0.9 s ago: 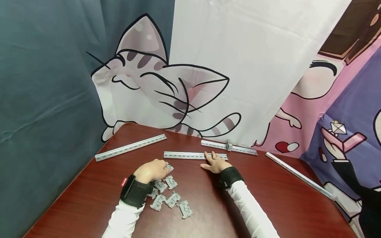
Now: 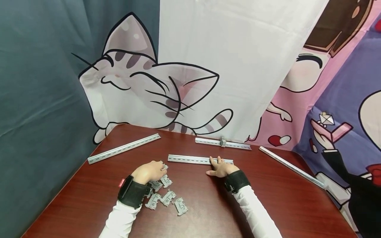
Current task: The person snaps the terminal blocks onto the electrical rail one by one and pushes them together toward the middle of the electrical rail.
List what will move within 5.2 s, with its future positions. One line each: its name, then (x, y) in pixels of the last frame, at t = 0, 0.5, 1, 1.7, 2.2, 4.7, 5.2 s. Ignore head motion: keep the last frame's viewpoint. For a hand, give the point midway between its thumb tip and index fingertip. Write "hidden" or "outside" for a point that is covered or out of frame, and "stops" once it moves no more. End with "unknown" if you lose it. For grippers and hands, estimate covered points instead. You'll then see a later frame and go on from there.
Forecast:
slotted metal DIN rail: (201, 160) (206, 163) (212, 167) (218, 169) (221, 171) (226, 171) (226, 171)
gray terminal block: (180, 206) (180, 206) (180, 206) (180, 206) (180, 206) hidden (191, 203)
right hand: (204, 164) (209, 169) (215, 171) (221, 171) (226, 172) (223, 167) (205, 175)

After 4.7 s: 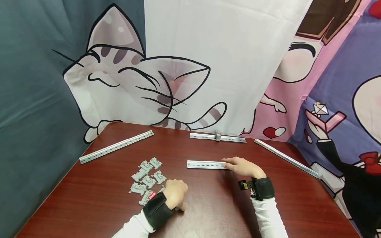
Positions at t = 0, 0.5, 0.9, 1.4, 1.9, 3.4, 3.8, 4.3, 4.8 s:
gray terminal block: hidden (185, 200) (189, 191) (191, 183) (193, 167) (190, 164) stops
right hand: (216, 162) (198, 171) (187, 189) (187, 182) (192, 169) (189, 161) stops

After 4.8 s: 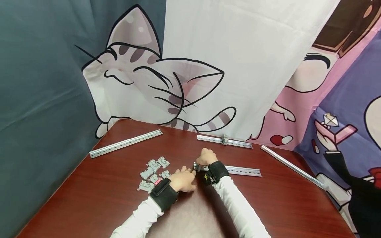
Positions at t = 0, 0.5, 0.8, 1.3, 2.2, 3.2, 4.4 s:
gray terminal block: hidden (170, 195) (171, 194) (173, 192) (196, 166) (209, 167) (204, 165)
left hand: (189, 180) (169, 186) (167, 192) (165, 194) (190, 170) (194, 176) (195, 177)
right hand: (195, 161) (194, 162) (193, 163) (193, 165) (190, 171) (207, 168) (201, 164)

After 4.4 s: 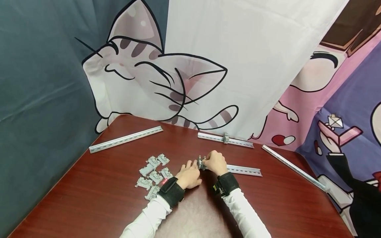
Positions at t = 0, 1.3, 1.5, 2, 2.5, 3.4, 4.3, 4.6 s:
left hand: (194, 175) (195, 175) (195, 175) (195, 175) (194, 175) (194, 174) (173, 168) (164, 175)
right hand: (201, 163) (200, 161) (199, 161) (199, 161) (199, 162) (202, 161) (208, 161) (212, 164)

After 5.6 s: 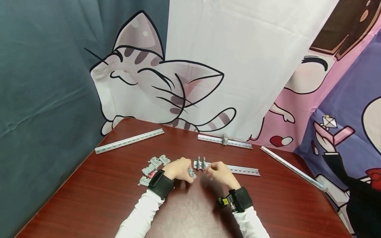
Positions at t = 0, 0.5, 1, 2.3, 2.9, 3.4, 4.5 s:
gray terminal block: (192, 174) (201, 174) (229, 171) (241, 169) stops
left hand: (185, 176) (195, 174) (191, 175) (193, 175) stops
right hand: (202, 171) (199, 176) (224, 172) (238, 169) (239, 168) (238, 166) (236, 168)

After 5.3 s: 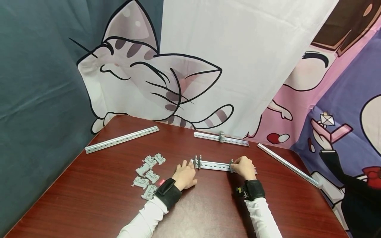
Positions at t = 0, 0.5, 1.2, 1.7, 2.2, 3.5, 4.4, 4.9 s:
gray terminal block: (200, 162) (200, 162) (200, 162) (200, 162) (200, 162) (208, 163) (220, 164) (222, 165)
gray terminal block: (232, 166) (228, 166) (225, 165) (224, 166) (224, 162) stops
right hand: (228, 167) (224, 166) (220, 166) (217, 159) (197, 164) (206, 166) (217, 167) (220, 168)

